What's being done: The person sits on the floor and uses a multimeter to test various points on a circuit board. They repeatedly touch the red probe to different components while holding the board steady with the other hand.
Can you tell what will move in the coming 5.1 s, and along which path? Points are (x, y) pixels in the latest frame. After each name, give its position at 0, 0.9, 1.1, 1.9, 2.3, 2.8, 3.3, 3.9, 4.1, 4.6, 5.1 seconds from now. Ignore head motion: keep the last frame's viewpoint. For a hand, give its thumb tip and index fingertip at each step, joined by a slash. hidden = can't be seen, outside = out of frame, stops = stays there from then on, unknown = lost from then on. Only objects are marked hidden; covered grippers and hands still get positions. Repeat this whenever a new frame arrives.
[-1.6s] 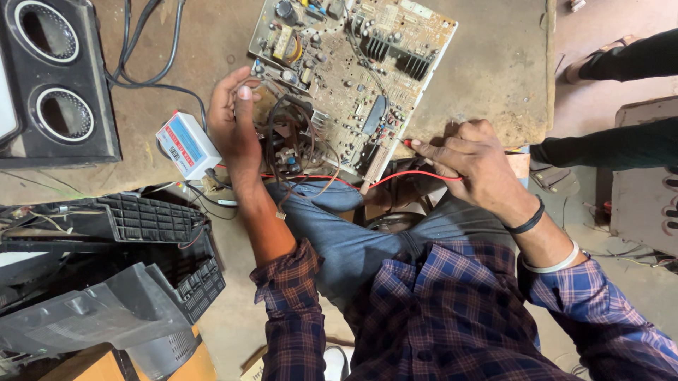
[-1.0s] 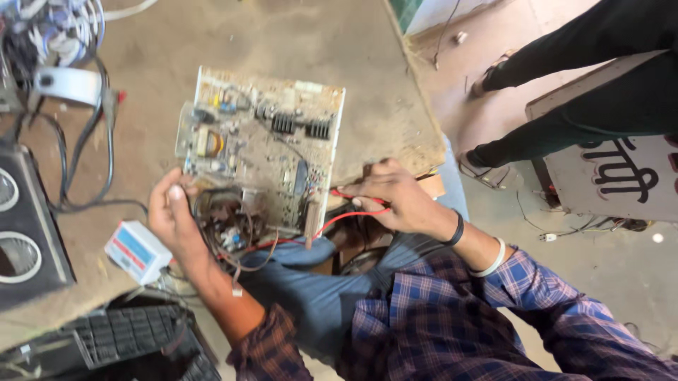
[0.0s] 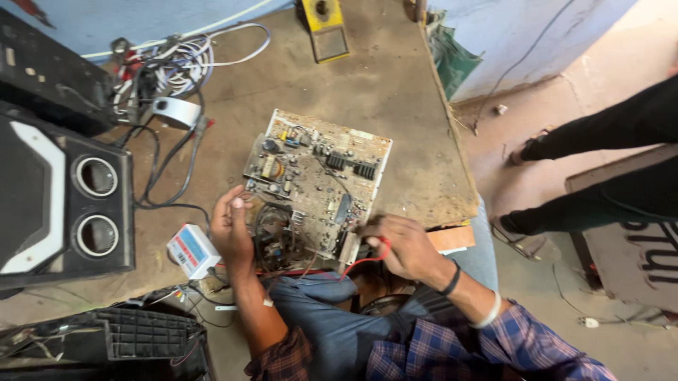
dusty circuit board: (316, 187) (313, 189) (308, 190) (344, 158) (342, 166) (341, 165) (318, 174) (309, 183) (317, 186) (320, 190) (322, 192)
red test probe with lead: (375, 241) (383, 170) (383, 182) (386, 217) (398, 207) (376, 221) (312, 241) (395, 182) (402, 189) (409, 201) (389, 237)
left hand: (236, 200)/(239, 188) (226, 203)/(231, 190) (206, 210)/(221, 195) (204, 212)/(220, 194) (208, 210)/(218, 194) (218, 206)/(215, 195) (226, 203)/(225, 193) (229, 200)/(227, 187) stops
right hand: (372, 242)/(368, 236) (370, 194)/(375, 161) (371, 196)/(372, 167) (381, 226)/(390, 204) (381, 217)/(380, 208) (372, 234)/(369, 226) (300, 257)/(302, 248) (372, 210)/(377, 192) (383, 217)/(388, 193) (390, 226)/(391, 198) (372, 237)/(370, 225)

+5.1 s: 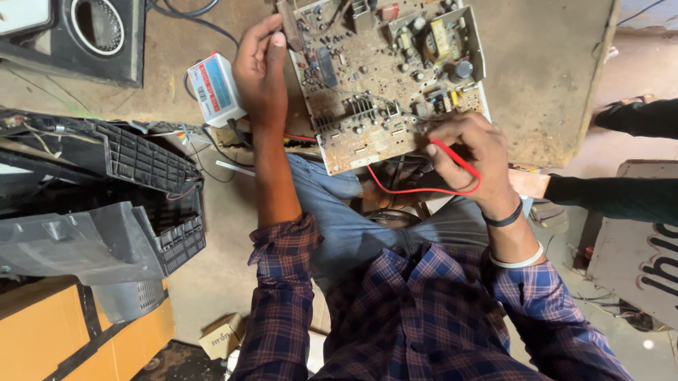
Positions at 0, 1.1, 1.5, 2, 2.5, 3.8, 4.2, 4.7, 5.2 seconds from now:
red test probe with lead: (453, 157) (428, 153) (419, 160) (435, 159) (454, 157) (476, 149) (462, 150) (463, 152) (466, 159)
right hand: (433, 148)/(436, 134) (414, 146)/(419, 143) (408, 151)/(409, 141) (421, 144)/(422, 139) (437, 152)/(438, 148) (458, 139)/(458, 136) (449, 139)/(454, 138) (454, 141)/(454, 140) (453, 150)/(452, 147)

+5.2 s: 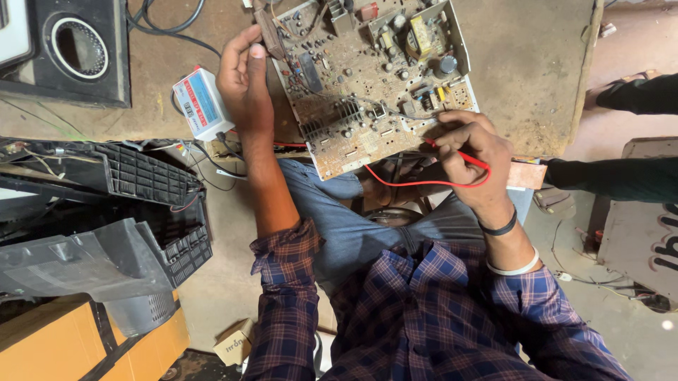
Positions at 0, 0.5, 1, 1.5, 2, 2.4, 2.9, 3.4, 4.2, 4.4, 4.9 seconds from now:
red test probe with lead: (459, 155) (453, 159) (452, 158) (435, 194) (475, 152) (470, 147) (468, 120) (456, 124) (475, 127) (475, 125) (446, 126)
right hand: (444, 146)/(444, 143) (439, 154)/(437, 151) (437, 152)/(434, 150) (424, 191)/(427, 176) (462, 148)/(462, 141) (457, 143)/(456, 137) (451, 126)/(463, 124) (437, 136)/(441, 129) (454, 128)/(455, 127) (454, 126)/(452, 126) (439, 133)/(445, 124)

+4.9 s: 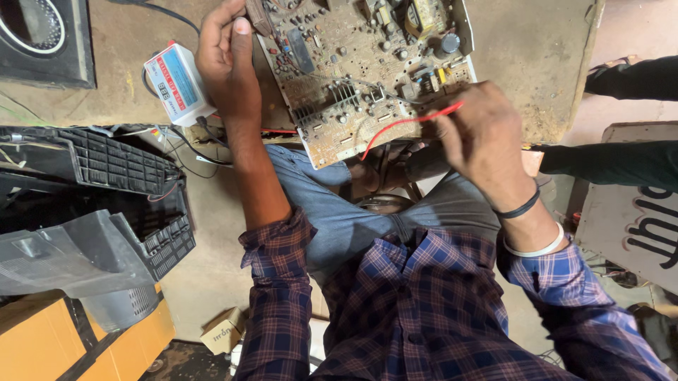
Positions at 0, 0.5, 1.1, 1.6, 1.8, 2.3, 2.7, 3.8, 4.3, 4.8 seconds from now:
red test probe with lead: (445, 111) (473, 115) (409, 169) (393, 171) (394, 172) (393, 161) (348, 151) (369, 157) (378, 211) (382, 176)
left hand: (241, 25)/(237, 5) (243, 22)/(244, 9) (242, 22)/(247, 15) (246, 22)/(250, 20) (246, 26)/(253, 26) (246, 24)/(252, 34) (246, 21)/(249, 17) (270, 24)/(246, 3) (272, 24)/(252, 20) (274, 24)/(260, 33)
right hand: (437, 118)/(445, 109) (449, 112)/(455, 107) (392, 163)/(397, 153) (377, 167)/(380, 159) (377, 168)/(379, 158) (375, 164)/(385, 152) (352, 156)/(363, 148) (355, 159)/(360, 151) (355, 200)/(354, 192) (364, 171)/(363, 162)

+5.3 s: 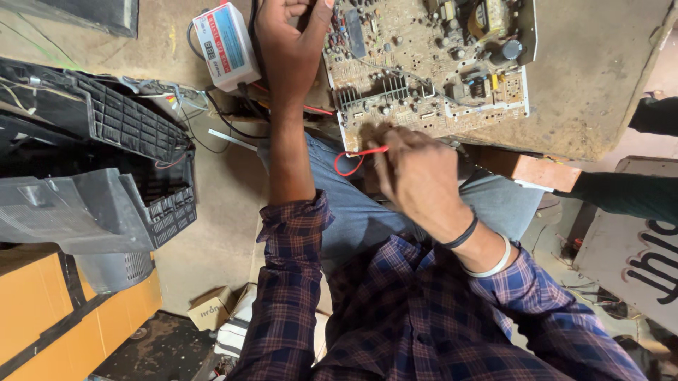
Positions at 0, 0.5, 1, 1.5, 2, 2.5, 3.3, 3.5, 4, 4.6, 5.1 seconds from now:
dusty circuit board: (422, 53) (421, 54) (421, 48) (421, 50) (417, 51) (411, 58) stops
red test probe with lead: (376, 149) (395, 139) (396, 159) (420, 199) (518, 152) (527, 146) (532, 146) (535, 134) (532, 128) (526, 122) (530, 120)
left hand: outside/(312, 3) outside outside outside outside (317, 2)/outside stops
right hand: (380, 151)/(390, 145) (382, 144)/(385, 144) (388, 157)/(382, 147) (401, 190)/(398, 179) (505, 137)/(519, 123) (517, 133)/(517, 128) (524, 127)/(523, 122) (533, 118)/(532, 115) (526, 112)/(530, 109) (517, 108)/(519, 99) (521, 105)/(523, 106)

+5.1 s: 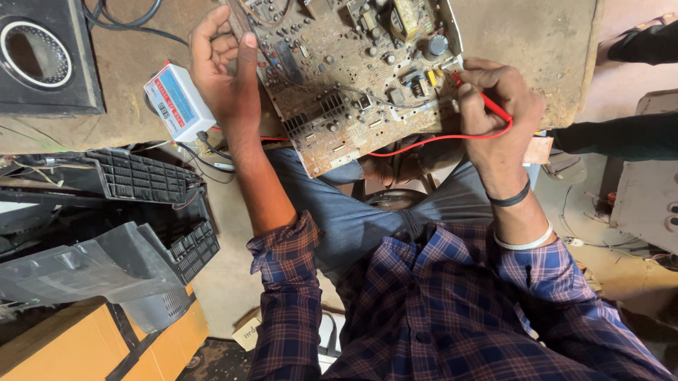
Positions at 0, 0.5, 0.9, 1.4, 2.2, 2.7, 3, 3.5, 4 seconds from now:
dusty circuit board: (355, 65) (355, 65) (355, 63) (356, 64) (357, 66) (365, 56) (369, 56) stops
left hand: (251, 38)/(223, 12) (250, 38)/(223, 12) (251, 37)/(222, 11) (251, 37)/(223, 11) (252, 37)/(225, 14) (257, 33)/(232, 14) (258, 30)/(235, 19) (260, 29)/(244, 31) (264, 32)/(252, 50)
right hand: (473, 86)/(474, 87) (471, 90)/(475, 89) (470, 91)/(472, 90) (471, 93)/(473, 90) (470, 92)/(471, 91) (477, 85)/(475, 84) (475, 80)/(478, 82) (466, 72)/(475, 70) (470, 76)/(481, 72)

